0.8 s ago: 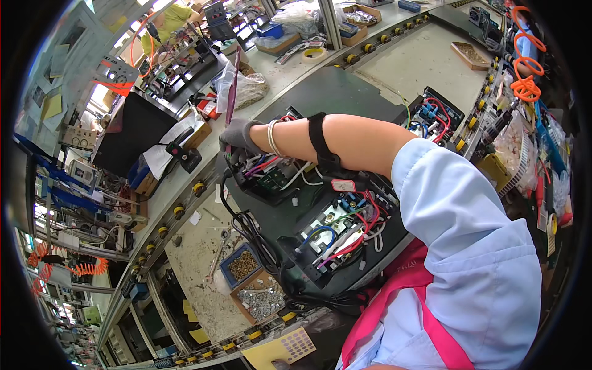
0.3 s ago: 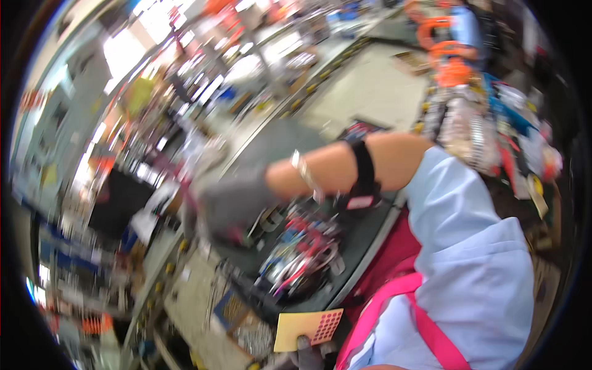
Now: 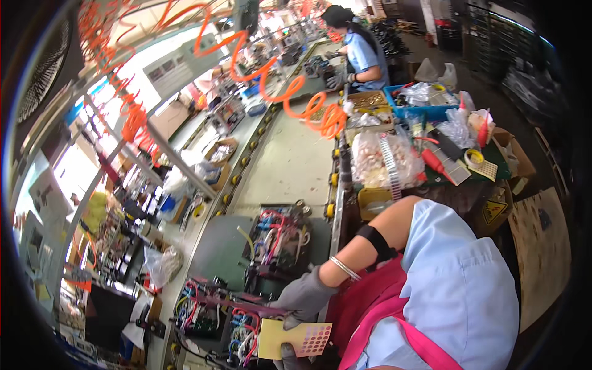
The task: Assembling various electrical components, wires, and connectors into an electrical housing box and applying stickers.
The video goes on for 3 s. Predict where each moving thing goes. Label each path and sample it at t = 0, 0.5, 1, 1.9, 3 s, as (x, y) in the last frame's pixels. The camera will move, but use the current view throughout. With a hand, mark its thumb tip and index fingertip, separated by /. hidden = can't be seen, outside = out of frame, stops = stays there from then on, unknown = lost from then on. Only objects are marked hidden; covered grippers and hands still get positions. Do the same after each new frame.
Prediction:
yellow sticker sheet with red dots: (294, 339) (360, 133) (405, 143) (395, 144) (395, 144)
thin purple stick tool: (242, 301) (376, 104) hidden hidden hidden
black electrical housing box with wires: (279, 240) (279, 240) (279, 240) (275, 245) (287, 229)
left hand: (289, 334)/(285, 323) (294, 323)/(292, 313) (250, 355)/(223, 356) (255, 367)/(221, 365) (187, 349)/(159, 334)
right hand: (288, 328)/(272, 317) (368, 136)/(367, 135) (394, 131)/(394, 116) (291, 223)/(282, 214) (295, 190)/(292, 189)

